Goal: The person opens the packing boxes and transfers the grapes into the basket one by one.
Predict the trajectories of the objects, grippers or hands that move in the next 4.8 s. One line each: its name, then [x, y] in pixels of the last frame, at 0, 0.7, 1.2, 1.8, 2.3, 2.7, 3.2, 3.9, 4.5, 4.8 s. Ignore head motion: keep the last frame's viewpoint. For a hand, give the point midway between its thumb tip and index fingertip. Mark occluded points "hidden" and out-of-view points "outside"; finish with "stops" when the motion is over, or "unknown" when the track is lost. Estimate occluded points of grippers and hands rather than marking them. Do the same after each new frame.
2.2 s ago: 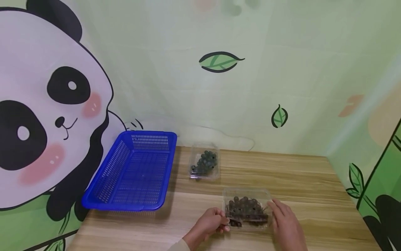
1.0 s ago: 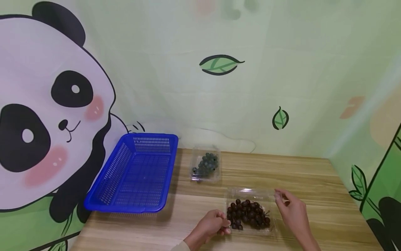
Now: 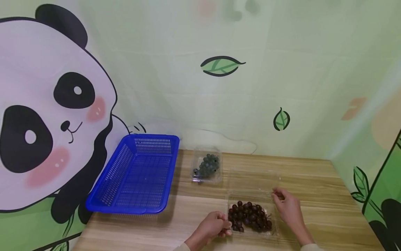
right hand: [264, 187] [264, 186] [264, 186] [263, 187] [263, 186] [266, 187] [269, 195] [272, 206] [270, 214] [269, 214]

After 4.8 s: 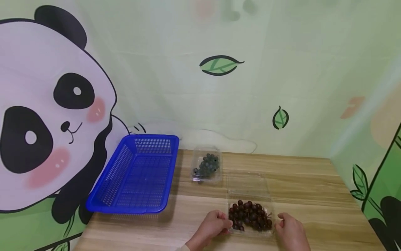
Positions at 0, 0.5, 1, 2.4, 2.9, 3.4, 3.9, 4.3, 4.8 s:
left hand: [226, 213] [226, 210] [235, 207] [263, 201] [263, 207] [261, 209] stops

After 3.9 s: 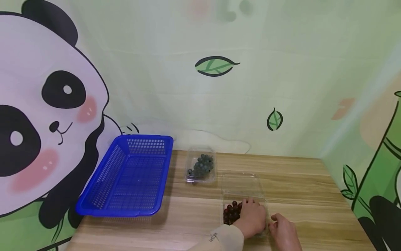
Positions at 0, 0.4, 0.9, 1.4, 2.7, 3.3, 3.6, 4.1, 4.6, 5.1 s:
bunch of red grapes: [241, 215] [241, 215] [241, 215] [242, 216] [249, 221] [251, 219] [251, 214] [255, 208] [260, 200] [262, 194]
left hand: [255, 211] [254, 212] [254, 211] [256, 210] [257, 201] [255, 194] [253, 190] [255, 184] [259, 176] [262, 169]

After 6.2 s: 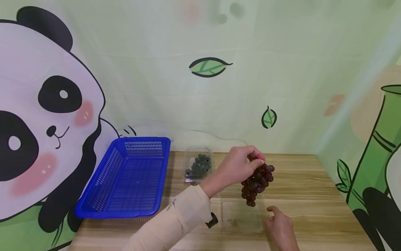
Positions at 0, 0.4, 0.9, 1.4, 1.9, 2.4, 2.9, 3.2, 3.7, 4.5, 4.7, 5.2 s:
bunch of red grapes: [256, 182] [256, 182] [254, 183] [249, 183] [241, 181] [234, 179] [225, 177] [220, 177] [209, 175] [193, 172] [187, 171] [174, 170]
left hand: [256, 159] [256, 159] [254, 160] [248, 159] [240, 158] [233, 157] [224, 155] [218, 155] [208, 152] [190, 150] [185, 149] [170, 148]

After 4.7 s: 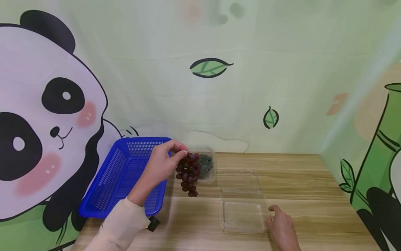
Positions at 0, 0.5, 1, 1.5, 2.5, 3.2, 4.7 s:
bunch of red grapes: [189, 172] [175, 170] [163, 169] [151, 168] [124, 170] [107, 174] [106, 168]
left hand: [186, 149] [171, 148] [159, 146] [147, 146] [118, 148] [102, 151] [100, 146]

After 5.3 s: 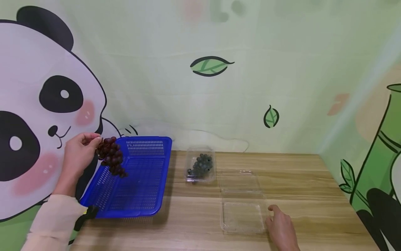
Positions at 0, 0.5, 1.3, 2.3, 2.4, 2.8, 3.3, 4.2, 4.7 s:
bunch of red grapes: [112, 155] [118, 148] [125, 144] [126, 147] [126, 148] [126, 151] [125, 156] [126, 159] hidden
left hand: [106, 136] [113, 129] [119, 128] [120, 133] [121, 134] [121, 138] [122, 142] [124, 153] unknown

